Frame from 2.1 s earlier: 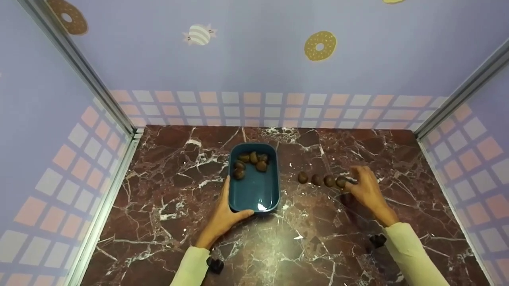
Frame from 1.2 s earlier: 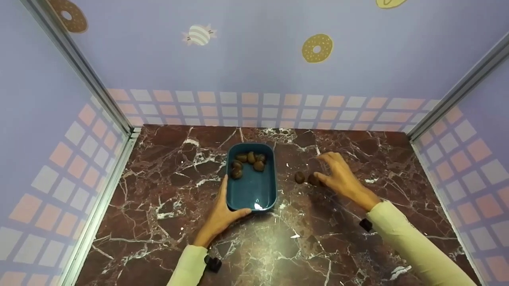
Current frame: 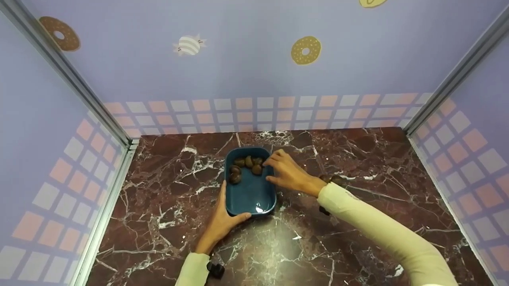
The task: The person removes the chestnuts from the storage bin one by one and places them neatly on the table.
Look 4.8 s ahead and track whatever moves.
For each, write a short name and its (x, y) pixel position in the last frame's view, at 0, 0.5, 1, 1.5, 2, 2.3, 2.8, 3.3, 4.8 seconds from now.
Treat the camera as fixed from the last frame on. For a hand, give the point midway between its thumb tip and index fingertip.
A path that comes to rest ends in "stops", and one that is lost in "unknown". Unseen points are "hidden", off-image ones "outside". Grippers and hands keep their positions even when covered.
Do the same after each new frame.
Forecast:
brown chestnut: (256, 169) (256, 169) (256, 172) (257, 181) (257, 185) (264, 182) (279, 179) (290, 186) (304, 189)
right hand: (262, 168) (256, 169) (253, 170) (254, 179) (253, 183) (260, 180) (276, 178) (286, 184) (302, 188)

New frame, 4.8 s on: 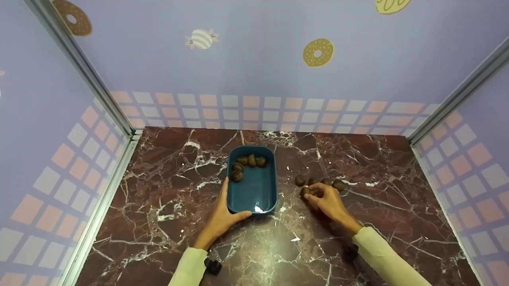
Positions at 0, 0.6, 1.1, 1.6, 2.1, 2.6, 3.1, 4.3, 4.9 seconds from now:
right hand: (304, 190) (313, 190) (316, 189) (306, 184) (287, 182) (272, 179) (257, 177) (241, 175) (237, 176)

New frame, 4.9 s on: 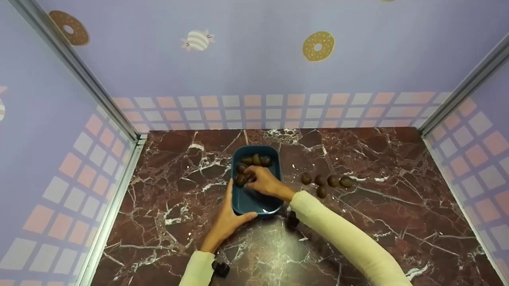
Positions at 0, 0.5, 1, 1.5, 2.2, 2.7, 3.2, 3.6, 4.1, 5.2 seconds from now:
brown chestnut: (242, 180) (240, 186) (240, 190) (247, 185) (272, 182) (290, 180) (307, 179) (316, 181) (326, 186) (335, 193)
right hand: (241, 177) (238, 184) (239, 190) (245, 183) (269, 180) (287, 178) (304, 178) (314, 179) (323, 184) (330, 191)

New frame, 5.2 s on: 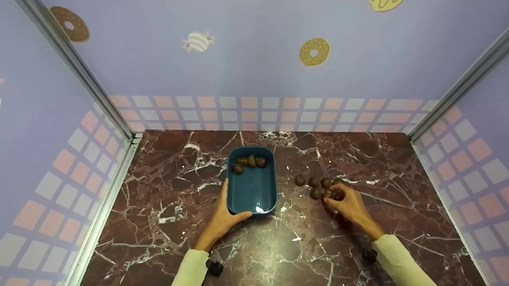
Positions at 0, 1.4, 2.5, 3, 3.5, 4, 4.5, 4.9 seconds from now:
right hand: (323, 192) (327, 190) (319, 165) (298, 163) (283, 164) (267, 164) (253, 162) (247, 161)

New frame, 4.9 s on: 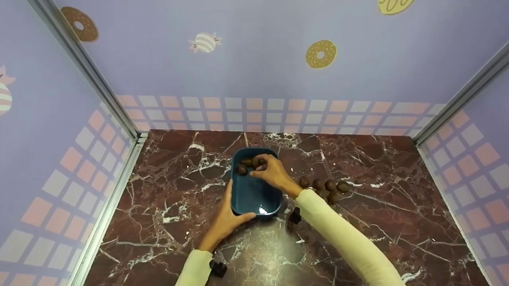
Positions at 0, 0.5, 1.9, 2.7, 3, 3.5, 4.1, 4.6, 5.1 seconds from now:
brown chestnut: (256, 162) (252, 170) (242, 184) (244, 190) (247, 190) (260, 192) (273, 198) (276, 199) (264, 191)
right hand: (251, 162) (248, 169) (238, 184) (241, 190) (243, 189) (256, 190) (270, 196) (278, 197) (273, 190)

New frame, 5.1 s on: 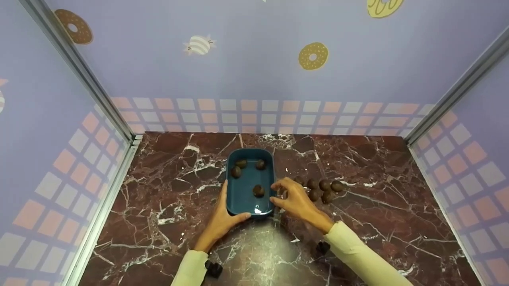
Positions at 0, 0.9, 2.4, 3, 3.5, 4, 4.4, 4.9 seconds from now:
brown chestnut: (258, 191) (258, 190) (300, 194) (328, 196) (339, 199) stops
right hand: (268, 190) (256, 187) (296, 191) (326, 194) (336, 196) stops

